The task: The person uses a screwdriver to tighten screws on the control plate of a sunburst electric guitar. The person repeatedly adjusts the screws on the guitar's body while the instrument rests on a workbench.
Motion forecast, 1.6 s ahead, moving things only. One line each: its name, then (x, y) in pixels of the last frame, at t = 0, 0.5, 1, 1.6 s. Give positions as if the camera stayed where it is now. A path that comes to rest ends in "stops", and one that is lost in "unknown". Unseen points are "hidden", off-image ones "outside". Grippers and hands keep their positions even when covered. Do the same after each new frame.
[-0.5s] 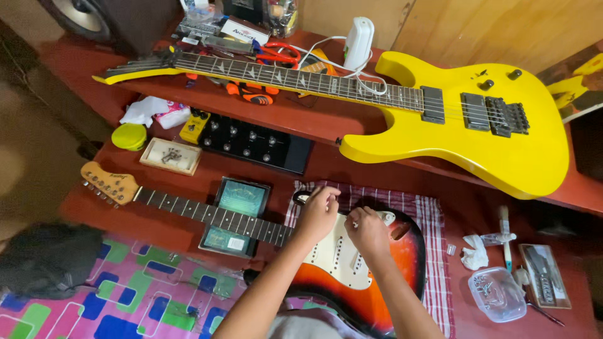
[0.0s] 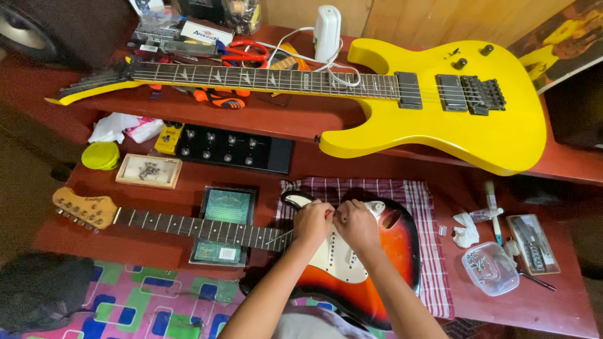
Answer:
small metal screwdriver: (343, 218) (343, 218) (344, 217) (352, 209)

